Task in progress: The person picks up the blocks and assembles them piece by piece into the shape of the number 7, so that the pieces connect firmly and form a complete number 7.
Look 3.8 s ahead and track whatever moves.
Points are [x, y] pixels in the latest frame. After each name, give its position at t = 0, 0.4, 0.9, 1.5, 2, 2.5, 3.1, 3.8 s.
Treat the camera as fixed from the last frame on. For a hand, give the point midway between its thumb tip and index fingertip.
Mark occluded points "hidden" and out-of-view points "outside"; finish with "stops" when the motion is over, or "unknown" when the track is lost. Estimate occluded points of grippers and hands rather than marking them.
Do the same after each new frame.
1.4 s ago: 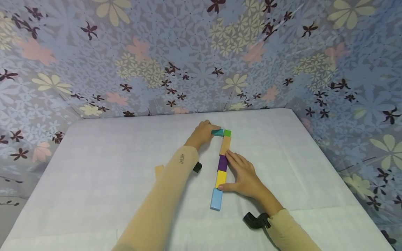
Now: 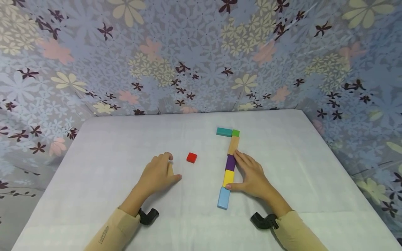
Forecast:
plain wooden rectangular block: [169, 169] [168, 169] [171, 160] [189, 142] [206, 133] [210, 131] stops
small red square block: [192, 158] [192, 158] [192, 158] [192, 158] [192, 158] [192, 158] [192, 158] [194, 150]
left hand: [183, 167] [176, 167] [179, 158] [196, 142] [213, 133] [217, 129] [204, 139] [200, 150]

